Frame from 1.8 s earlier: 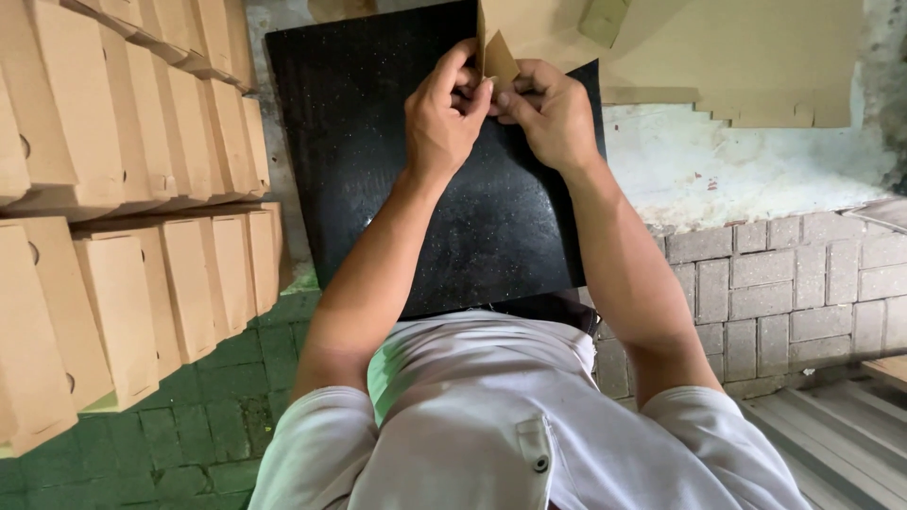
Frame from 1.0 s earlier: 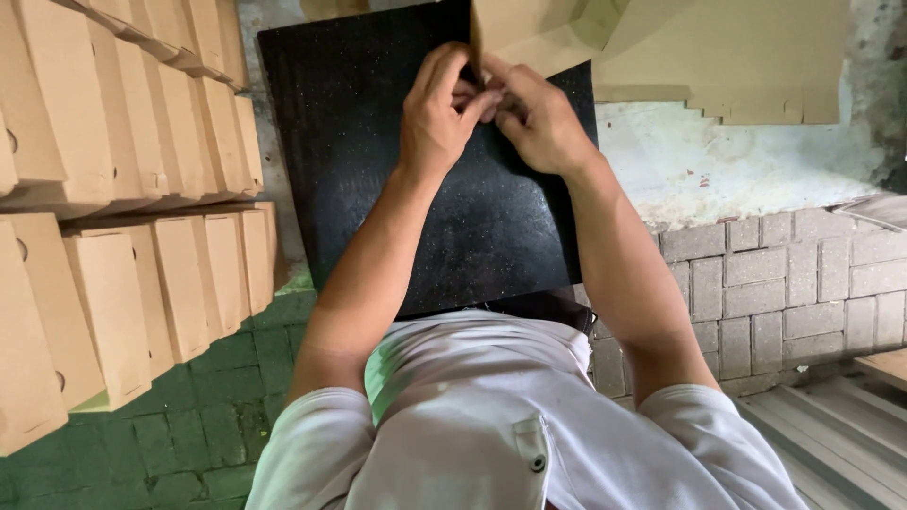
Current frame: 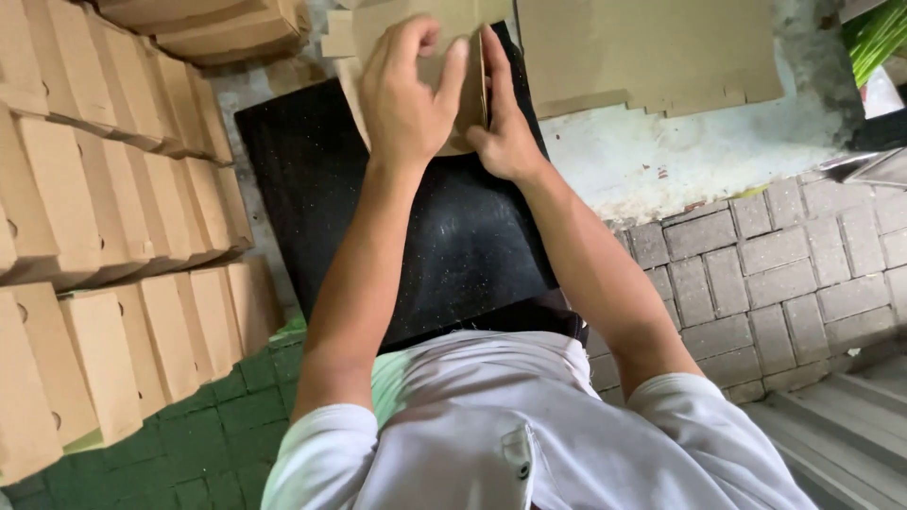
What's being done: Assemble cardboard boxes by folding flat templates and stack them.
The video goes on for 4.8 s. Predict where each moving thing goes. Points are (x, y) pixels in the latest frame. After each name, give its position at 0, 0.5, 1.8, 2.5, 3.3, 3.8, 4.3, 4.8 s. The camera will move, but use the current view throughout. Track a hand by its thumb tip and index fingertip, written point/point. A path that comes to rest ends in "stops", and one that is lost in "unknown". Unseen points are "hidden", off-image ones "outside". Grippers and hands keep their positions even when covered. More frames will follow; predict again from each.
brown cardboard box: (425, 71) (414, 95) (416, 92) (411, 96) (463, 70) (455, 67) (488, 43) (520, 52)
left hand: (459, 42)/(440, 30) outside (480, 101)/(478, 97) (471, 100)/(471, 90) (406, 54)/(335, 16) (411, 52)/outside (487, 87)/(466, 54) (498, 105)/(484, 100)
right hand: (476, 128)/(488, 31) (450, 109)/(456, 45) (486, 77)/(500, 90) (500, 67)/(492, 102) (519, 64)/(509, 62) (496, 119)/(521, 34) (533, 106)/(496, 59) (519, 76)/(515, 96)

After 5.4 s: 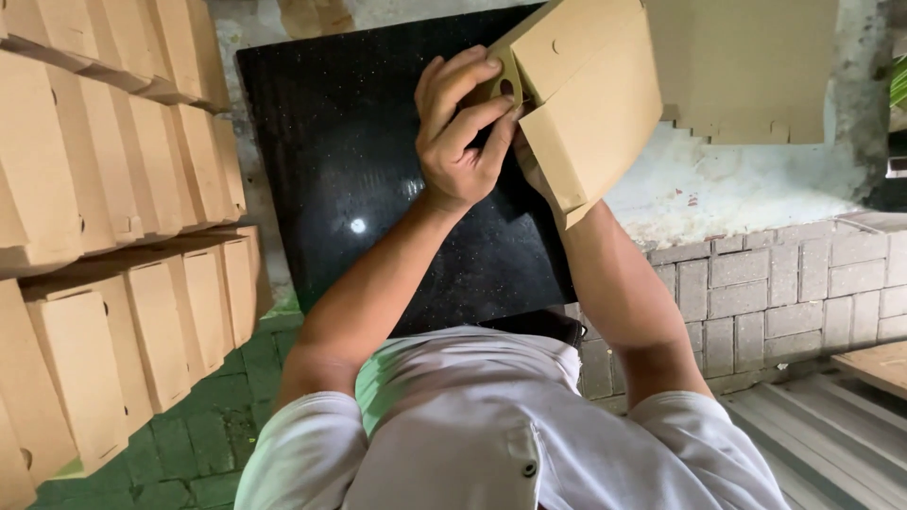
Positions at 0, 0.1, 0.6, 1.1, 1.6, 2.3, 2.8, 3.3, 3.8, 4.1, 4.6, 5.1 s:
brown cardboard box: (578, 96) (579, 96) (596, 100) (551, 79) (512, 102) (504, 60) (444, 74) (445, 72) (454, 75) (452, 78) (448, 78) (525, 97)
left hand: (513, 108)/(515, 105) (512, 105)/(514, 105) (529, 115)/(530, 96) (466, 86)/(447, 51) (419, 67)/(467, 48) (525, 156)/(505, 102) (506, 127)/(509, 113) (513, 130)/(507, 131) (518, 133)/(509, 139) (520, 148)/(521, 137) (528, 156)/(533, 125) (453, 95)/(457, 65)
right hand: (558, 109)/(526, 75) (556, 112)/(530, 76) (567, 108)/(573, 75) (581, 91)/(609, 74) (630, 74)/(617, 36) (528, 106)/(591, 76) (523, 135)/(519, 134) (531, 133)/(532, 124) (528, 140)/(525, 126) (529, 133)/(526, 123) (538, 125)/(533, 118) (609, 93)/(633, 66)

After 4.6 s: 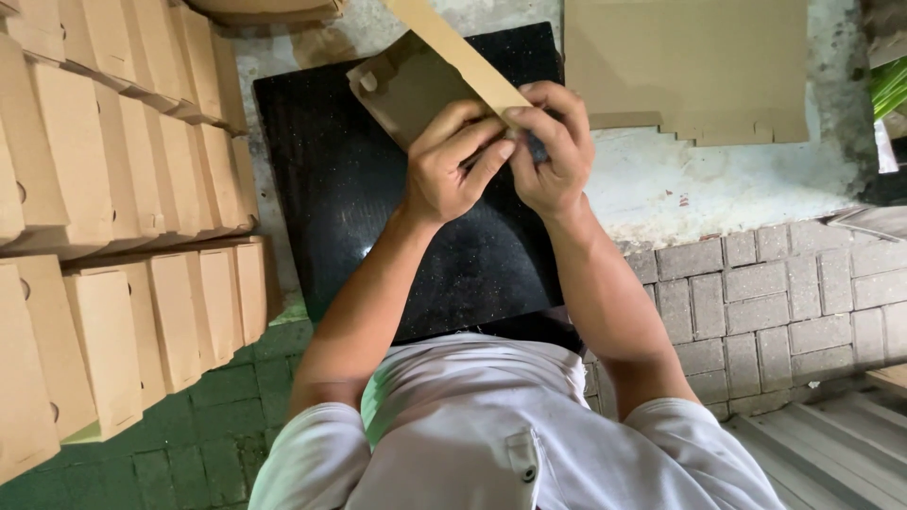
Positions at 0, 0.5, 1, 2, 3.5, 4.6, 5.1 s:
brown cardboard box: (432, 78) (505, 95) (509, 62) (521, 55) (520, 53) (518, 58) (501, 53)
left hand: (507, 142)/(512, 116) (441, 97)/(442, 68) (489, 120)/(481, 121) (485, 122)/(485, 112) (496, 120)/(499, 108) (502, 138)/(504, 120) (509, 135)/(515, 115)
right hand: (519, 119)/(512, 111) (583, 88)/(599, 59) (525, 100)/(526, 103) (509, 122)/(512, 116) (500, 126)/(507, 109) (506, 136)/(503, 114) (513, 120)/(519, 123)

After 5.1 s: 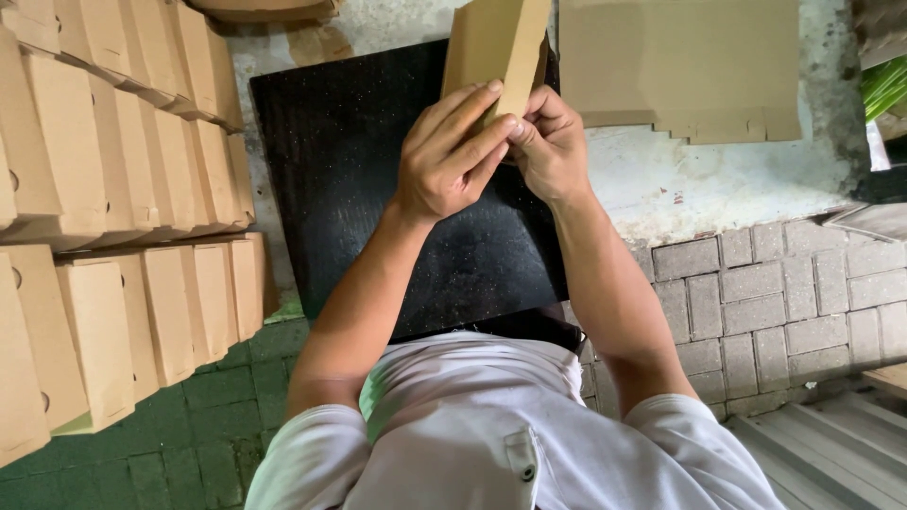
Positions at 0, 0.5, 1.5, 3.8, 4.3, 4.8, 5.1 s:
brown cardboard box: (499, 57) (516, 62) (510, 55) outside outside hidden hidden
left hand: (506, 136)/(513, 117) (481, 113)/(483, 101) (455, 112)/(465, 88) (480, 112)/(473, 92) (483, 116)/(471, 106) (480, 131)/(470, 117) (479, 140)/(471, 125)
right hand: (511, 122)/(517, 125) (525, 101)/(534, 100) (493, 116)/(539, 43) unknown

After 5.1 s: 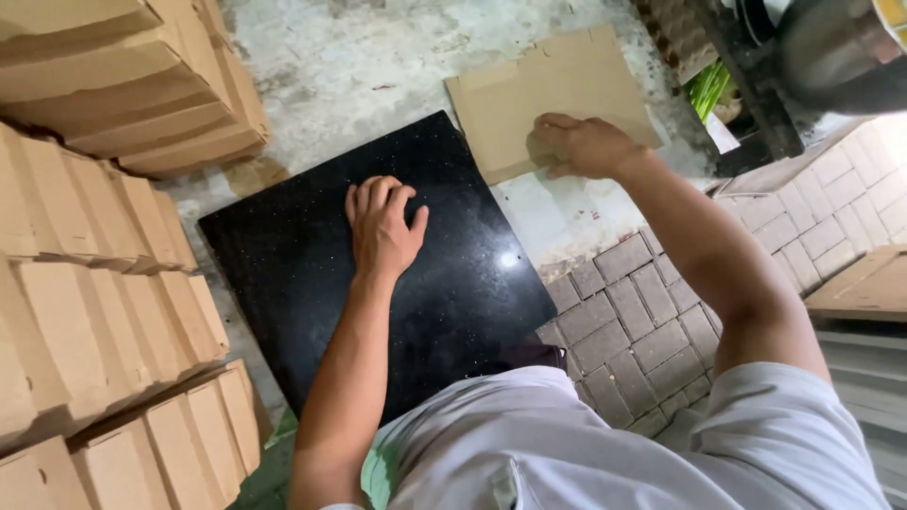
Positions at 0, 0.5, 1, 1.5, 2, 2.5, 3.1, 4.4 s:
flat cardboard box template: (550, 102) (554, 97) (570, 58) (371, 163) (403, 118) (360, 132) (346, 144) (336, 159)
left hand: (423, 208)/(412, 197) (416, 212)/(408, 201) (456, 235)/(422, 179) (338, 191)/(326, 166) (337, 183)/(310, 162) (400, 201)/(404, 201) (392, 195)/(391, 198) (404, 199)/(397, 184)
right hand: (548, 177)/(531, 129) (557, 137)/(563, 142) (559, 38)/(549, 36) (420, 127)/(427, 91) (465, 121)/(482, 103) (440, 132)/(448, 123) (426, 168)/(426, 142) (415, 193)/(412, 186)

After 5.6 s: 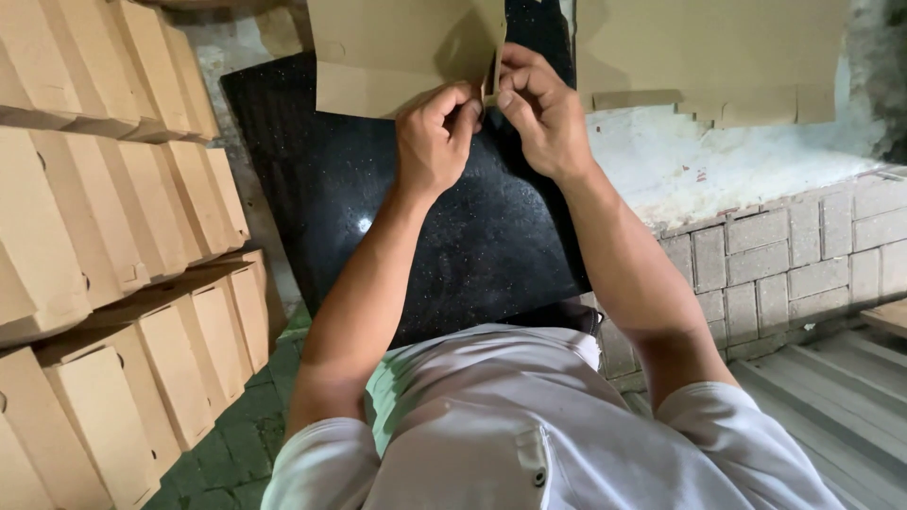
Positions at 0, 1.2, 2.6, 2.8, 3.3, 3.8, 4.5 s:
flat cardboard box template: (411, 45) (419, 55) (475, 44) (498, 40) (519, 26) (510, 33) (512, 29)
left hand: (474, 98)/(481, 106) (478, 101)/(480, 107) (401, 59)/(404, 58) (415, 65)/(420, 61) (463, 86)/(454, 64) (463, 90)/(455, 71) (472, 93)/(468, 93)
right hand: (500, 93)/(496, 99) (476, 129)/(495, 98) (465, 123)/(476, 108) (460, 112)/(467, 105) (486, 86)/(487, 71) (480, 95)/(471, 81) (486, 109)/(468, 69)

